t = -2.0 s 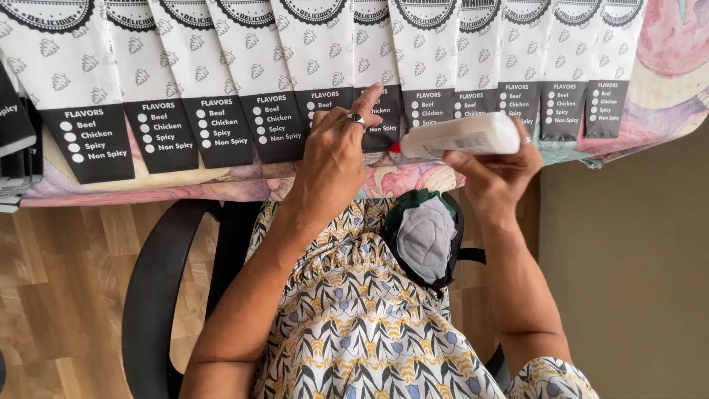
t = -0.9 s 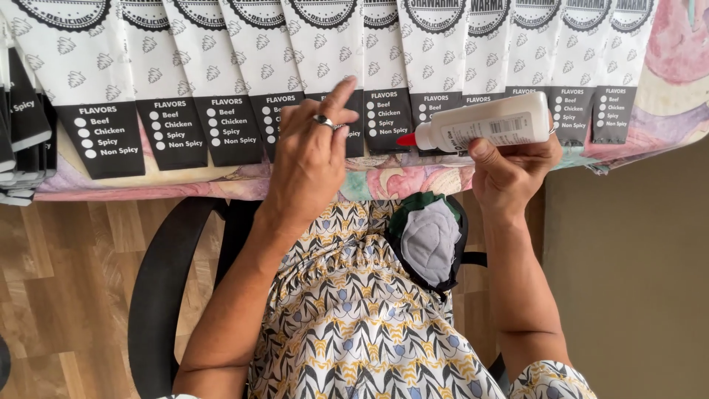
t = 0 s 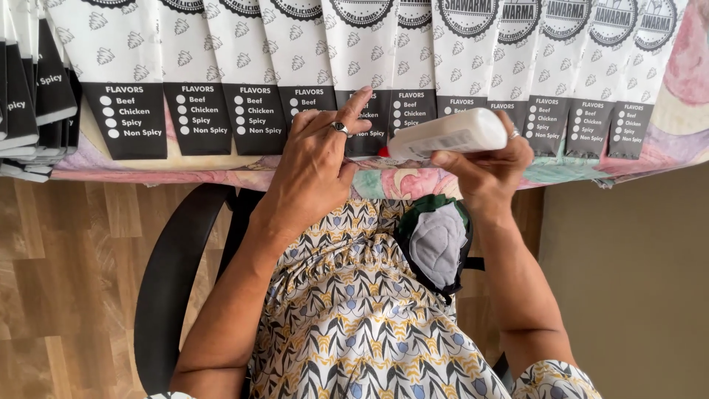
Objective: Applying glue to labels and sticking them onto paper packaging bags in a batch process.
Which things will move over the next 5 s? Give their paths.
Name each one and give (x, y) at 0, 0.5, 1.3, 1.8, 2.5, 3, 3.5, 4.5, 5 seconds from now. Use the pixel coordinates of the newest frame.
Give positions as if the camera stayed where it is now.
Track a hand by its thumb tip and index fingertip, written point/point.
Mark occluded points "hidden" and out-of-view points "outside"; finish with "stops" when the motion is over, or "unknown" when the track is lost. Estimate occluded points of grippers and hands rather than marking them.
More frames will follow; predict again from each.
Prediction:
white glue bottle with red tip: (446, 135) (437, 134) (449, 137) (433, 133) (428, 122) (345, 126) (348, 128) (383, 131) (347, 130)
left hand: (348, 167)/(365, 88) (356, 163)/(361, 87) (343, 139)/(359, 84) (339, 138)/(370, 80) (312, 141)/(308, 83) (306, 167)/(295, 85) (305, 166)/(291, 87) (289, 147)/(291, 84) (290, 147)/(292, 84)
right hand: (435, 155)/(458, 131) (420, 153)/(445, 125) (443, 156)/(468, 134) (419, 152)/(444, 129) (424, 145)/(440, 137) (339, 153)/(361, 152) (345, 154)/(360, 144) (380, 155)/(395, 136) (342, 154)/(364, 149)

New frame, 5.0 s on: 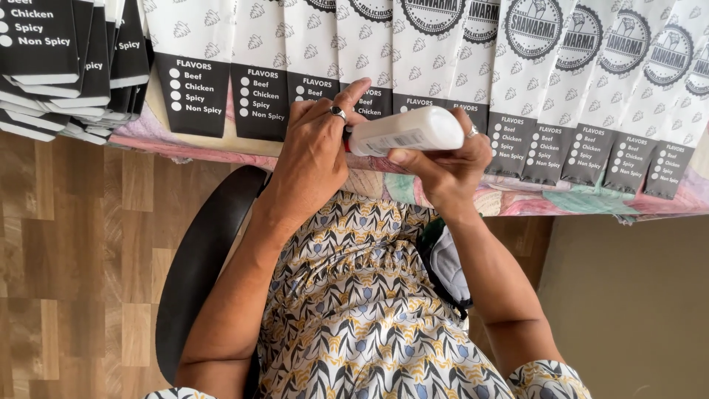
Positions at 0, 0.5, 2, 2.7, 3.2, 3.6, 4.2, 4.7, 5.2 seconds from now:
white glue bottle with red tip: (404, 132) (465, 129) (375, 118) (360, 121) (345, 117) (446, 126) (431, 137) (458, 140) (436, 134)
left hand: (340, 141)/(362, 80) (346, 130)/(360, 87) (306, 149)/(283, 76) (289, 132)/(288, 74) (279, 139)/(290, 71) (286, 127)/(302, 78) (347, 149)/(354, 92) (333, 146)/(351, 90) (334, 144)/(353, 90)
right hand: (396, 155)/(418, 152) (457, 149)/(477, 136) (369, 142)/(380, 125) (358, 146)/(372, 132) (335, 143)/(356, 136) (434, 150)/(461, 128) (423, 154)/(452, 130) (449, 157)/(482, 131) (422, 153)/(456, 125)

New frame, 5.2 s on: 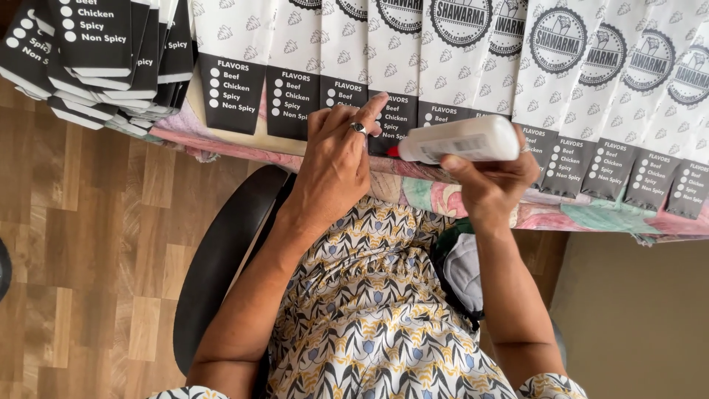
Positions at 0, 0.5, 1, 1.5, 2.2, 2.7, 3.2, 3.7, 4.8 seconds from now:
white glue bottle with red tip: (459, 141) (463, 129) (355, 111) (346, 111) (360, 108) (333, 106) (316, 102) (341, 105) (294, 91)
left hand: (359, 146)/(383, 94) (287, 120)/(283, 67) (277, 145)/(265, 76) (273, 149)/(255, 75) (291, 134)/(254, 71) (275, 135)/(255, 71) (268, 135)/(253, 71) (268, 131)/(256, 71) (223, 123)/(187, 71)
right hand: (443, 158)/(478, 132) (454, 153)/(478, 138) (340, 136)/(368, 115) (343, 136)/(354, 109) (355, 134)/(377, 116) (328, 130)/(342, 114) (310, 124)/(331, 115) (340, 127)/(354, 120) (288, 117)/(301, 94)

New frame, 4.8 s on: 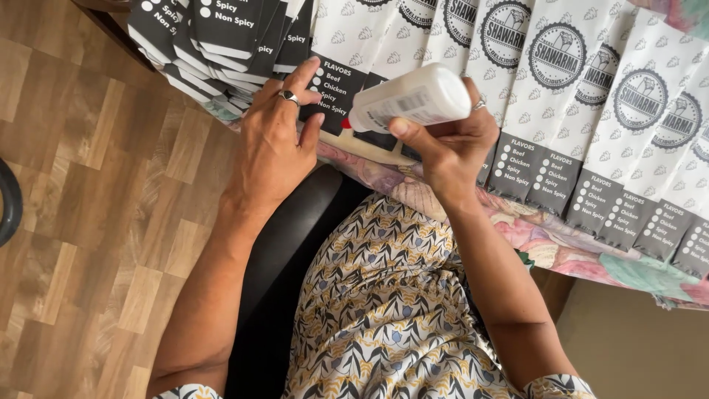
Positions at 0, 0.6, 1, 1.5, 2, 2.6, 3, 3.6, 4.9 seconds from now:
white glue bottle with red tip: (409, 100) (358, 88) (340, 83) (382, 96) (385, 105) (385, 102) (351, 88) (340, 86) outside
left hand: (319, 116)/(314, 62) (299, 136)/(294, 56) (301, 133)/(291, 51) (313, 120)/(293, 55) (304, 115)/(292, 52) (292, 121)/(294, 51) (290, 121)/(294, 50) (290, 113)/(294, 52) (373, 194)/(376, 167)
right hand: (396, 123)/(413, 103) (357, 112)/(370, 85) (339, 110)/(360, 79) (384, 121)/(403, 112) (386, 127)/(409, 124) (390, 125)/(409, 129) (353, 113)/(376, 99) (336, 110)/(357, 96) outside

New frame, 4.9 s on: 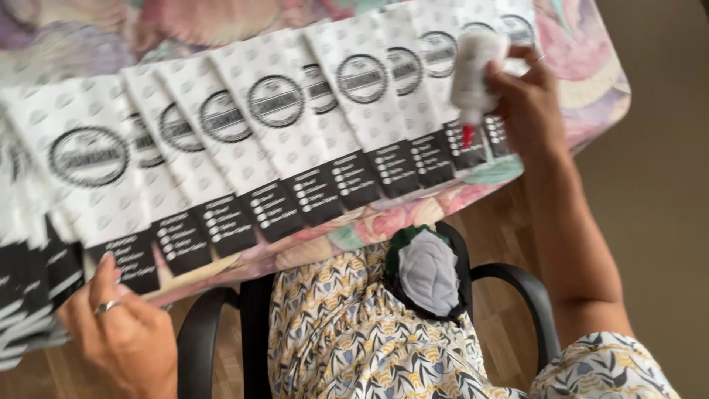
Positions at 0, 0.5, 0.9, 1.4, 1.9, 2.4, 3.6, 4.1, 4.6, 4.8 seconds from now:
white glue bottle with red tip: (475, 78) (578, 46) (682, 71) stops
black and white shawarma paper bag: (518, 64) (518, 64) (533, 22) (560, 32) (572, 32) (574, 38) (588, 44) (599, 42) (607, 39) (607, 37)
left hand: (107, 289)/(111, 257) (430, 152)/(437, 140) (514, 121)/(526, 102) (517, 127)/(527, 111) (520, 114)/(512, 121) (514, 117)/(514, 118) (511, 120)/(519, 107) (503, 115)/(519, 108) (499, 109)/(518, 109) (512, 120)/(521, 111)
right hand: (489, 66)/(501, 60) (569, 46)/(592, 25) (540, 108)/(544, 93) (555, 119)/(560, 113) (563, 110)/(557, 112) (552, 111)/(550, 114) (550, 114)/(566, 103) (558, 111)/(568, 100) (563, 106)/(565, 99) (546, 109)/(564, 103)

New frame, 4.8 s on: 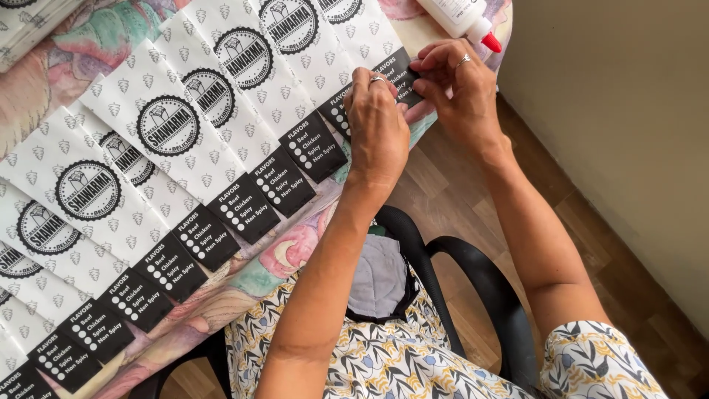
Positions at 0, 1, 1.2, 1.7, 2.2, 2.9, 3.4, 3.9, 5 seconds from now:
black and white shawarma paper bag: (363, 33) (384, 54) stops
black and white shawarma paper bag: (312, 58) (316, 55) (318, 56) (319, 61) (321, 65) (324, 66) (321, 62) (317, 63) (359, 45)
left hand: (401, 105)/(399, 96) (374, 150)/(367, 140) (376, 149)/(370, 143) (363, 139)/(363, 146) (362, 138)/(352, 133) (372, 139)/(354, 132) (370, 126)/(356, 129) (364, 142)/(358, 133) (338, 180)/(325, 165)
right hand: (419, 82)/(426, 71) (386, 131)/(382, 121) (388, 131)/(388, 126) (386, 119)/(392, 121) (368, 120)/(388, 104) (393, 115)/(393, 107) (382, 114)/(391, 106) (370, 116)/(389, 104) (337, 172)/(330, 158)

